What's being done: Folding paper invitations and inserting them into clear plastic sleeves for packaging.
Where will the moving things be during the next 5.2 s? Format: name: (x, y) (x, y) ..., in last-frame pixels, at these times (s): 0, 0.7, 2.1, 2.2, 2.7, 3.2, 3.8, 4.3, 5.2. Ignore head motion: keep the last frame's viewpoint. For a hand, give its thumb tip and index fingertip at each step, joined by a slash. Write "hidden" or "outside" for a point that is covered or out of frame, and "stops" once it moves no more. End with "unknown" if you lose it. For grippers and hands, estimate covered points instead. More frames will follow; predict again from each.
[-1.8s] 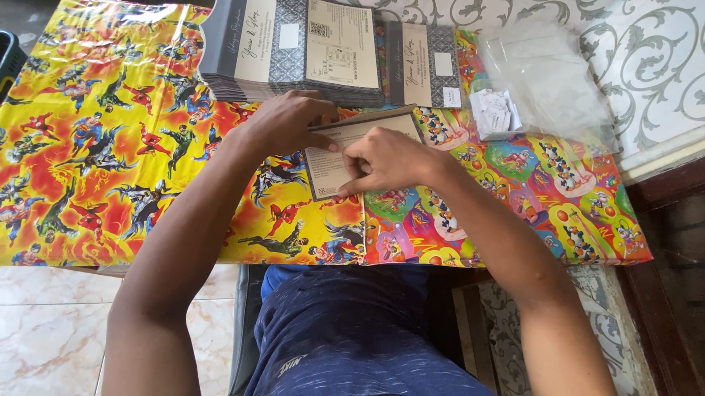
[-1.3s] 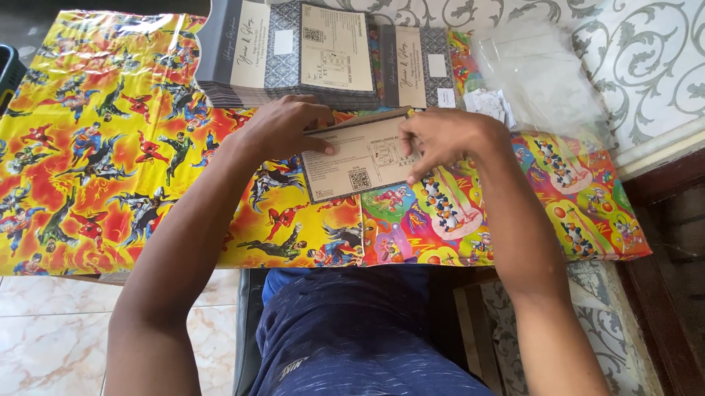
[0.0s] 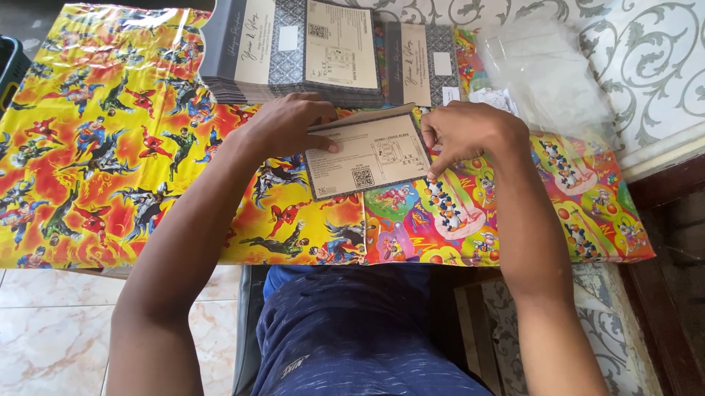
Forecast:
right hand: (435, 179)/(438, 152) (410, 181)/(417, 159) (311, 198)/(351, 189) (310, 198)/(348, 190) (304, 198)/(344, 190) (327, 199)/(362, 183) (424, 174)/(424, 158) (441, 174)/(444, 150) (440, 172)/(441, 148)

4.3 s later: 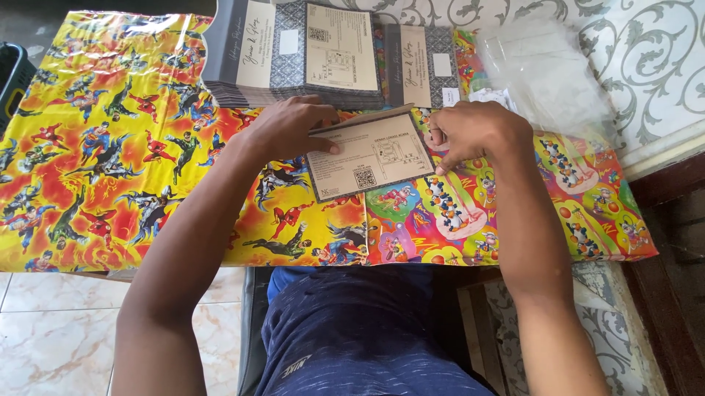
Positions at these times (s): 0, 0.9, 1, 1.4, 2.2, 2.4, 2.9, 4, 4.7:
grey and cream paper invitation: (369, 154) (369, 153) (369, 154) (381, 164) (402, 175) stops
left hand: (339, 147)/(337, 124) (341, 149)/(336, 126) (340, 149)/(337, 126) (353, 160)/(348, 137) (343, 185)/(337, 170) (341, 187)/(331, 173) (341, 200)/(329, 183) (341, 200)/(329, 182) (342, 193)/(328, 183)
right hand: (442, 174)/(444, 150) (441, 172)/(441, 148) (431, 166)/(432, 148) (379, 124)/(389, 122) (371, 146)/(392, 147) (345, 161)/(375, 165) (338, 169)/(379, 165) (402, 107)/(423, 126) (385, 127)/(414, 141)

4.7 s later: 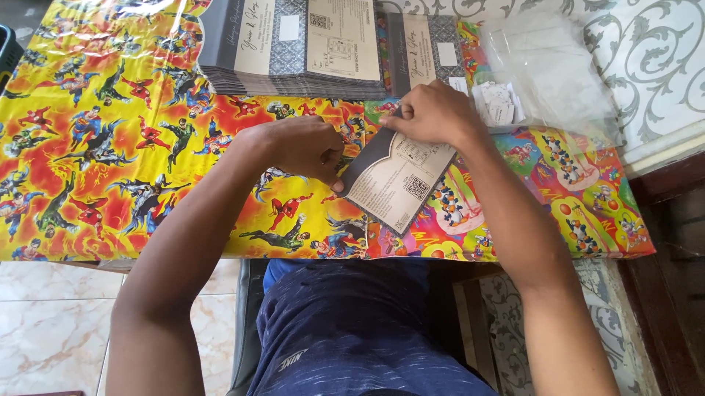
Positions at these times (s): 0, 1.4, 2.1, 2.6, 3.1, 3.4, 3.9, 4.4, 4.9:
left hand: (342, 186)/(327, 175) (343, 161)/(326, 159) (345, 169)/(318, 158) (342, 162)/(325, 161) stops
right hand: (386, 119)/(416, 134) (376, 126)/(416, 138) (413, 95)/(440, 106) (423, 97)/(444, 105) (405, 109)/(427, 125) (362, 139)/(389, 155) (357, 150)/(389, 163) (408, 112)/(437, 115) (382, 151)/(397, 133)

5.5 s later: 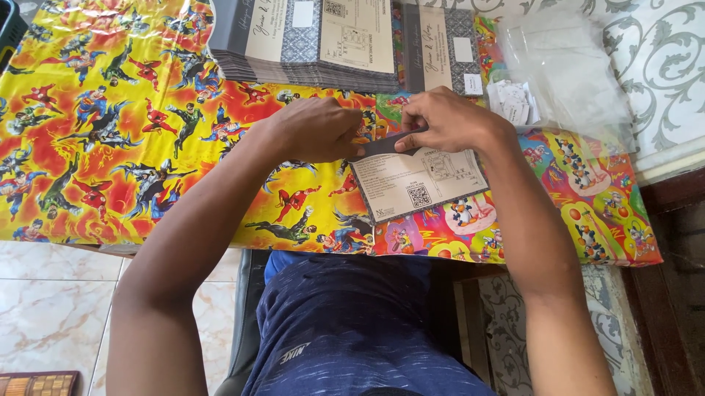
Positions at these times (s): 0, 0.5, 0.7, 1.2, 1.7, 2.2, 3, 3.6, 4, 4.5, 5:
grey and cream paper invitation: (416, 174) (395, 79) (397, 79) (383, 106) (393, 129) (395, 133) stops
left hand: (354, 143)/(344, 142) (377, 81)/(375, 80) (378, 95)/(379, 98) (383, 152)/(381, 156) (386, 171)/(396, 166) (380, 180)/(386, 174) (355, 172)/(367, 153) (354, 173)/(358, 147) (354, 172)/(360, 147) (352, 172)/(358, 146) (354, 174)/(351, 146)
right hand: (395, 150)/(414, 142) (400, 76)/(431, 72) (396, 81)/(423, 82) (418, 140)/(409, 140) (425, 159)/(414, 161) (423, 165)/(411, 163) (399, 175)/(411, 165) (377, 180)/(399, 170) (355, 187)/(385, 174) (435, 154)/(441, 134) (469, 145)/(471, 121)

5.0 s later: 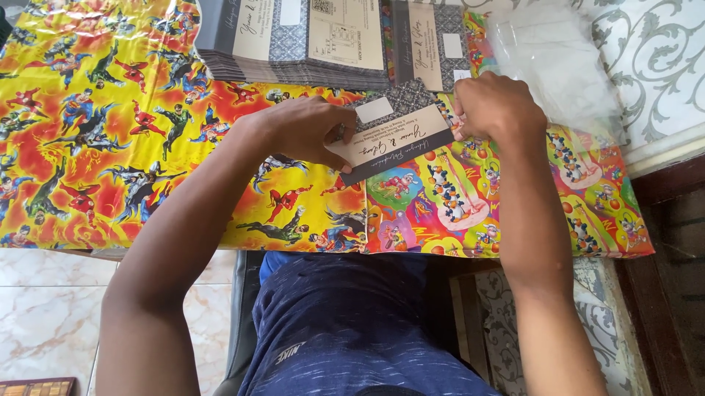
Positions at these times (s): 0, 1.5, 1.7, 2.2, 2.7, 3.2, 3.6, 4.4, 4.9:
grey and cream paper invitation: (388, 131) (388, 133) (388, 133) (389, 133) (389, 131) (387, 131) (386, 131) (395, 153) (399, 151)
left hand: (346, 172)/(342, 144) (342, 170)/(351, 145) (342, 169)/(351, 146) (344, 170)/(352, 145) (344, 169)/(352, 143) (345, 170)/(351, 144) (345, 172)/(350, 147) (334, 162)/(322, 136) (333, 166)/(315, 139)
right hand: (462, 140)/(463, 116) (387, 169)/(413, 156) (366, 182)/(404, 161) (345, 184)/(394, 172) (345, 188)/(389, 173) (415, 160)/(432, 139) (456, 134)/(462, 121) (387, 113)/(419, 122) (342, 135)/(380, 138)

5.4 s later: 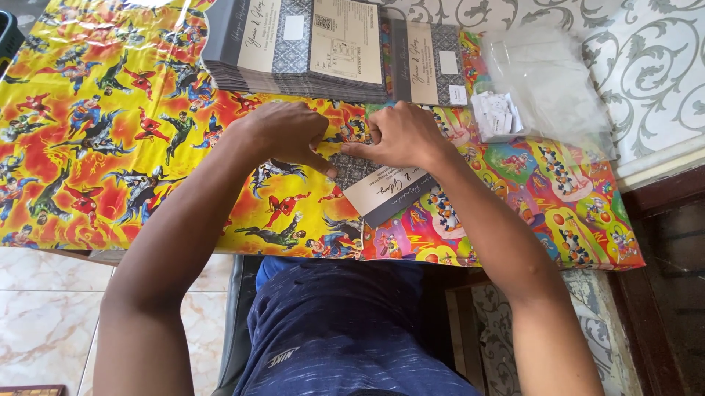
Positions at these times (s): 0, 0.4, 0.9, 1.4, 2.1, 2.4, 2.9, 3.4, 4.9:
left hand: (331, 176)/(311, 149) (324, 158)/(308, 148) (323, 162)/(312, 150) stops
right hand: (340, 148)/(381, 149) (336, 150)/(376, 152) (331, 154)/(377, 152) (363, 131)/(403, 134) (411, 105)/(448, 112) (412, 105)/(446, 113) (361, 134)/(394, 145) (328, 152)/(368, 158) (417, 96)/(435, 101)

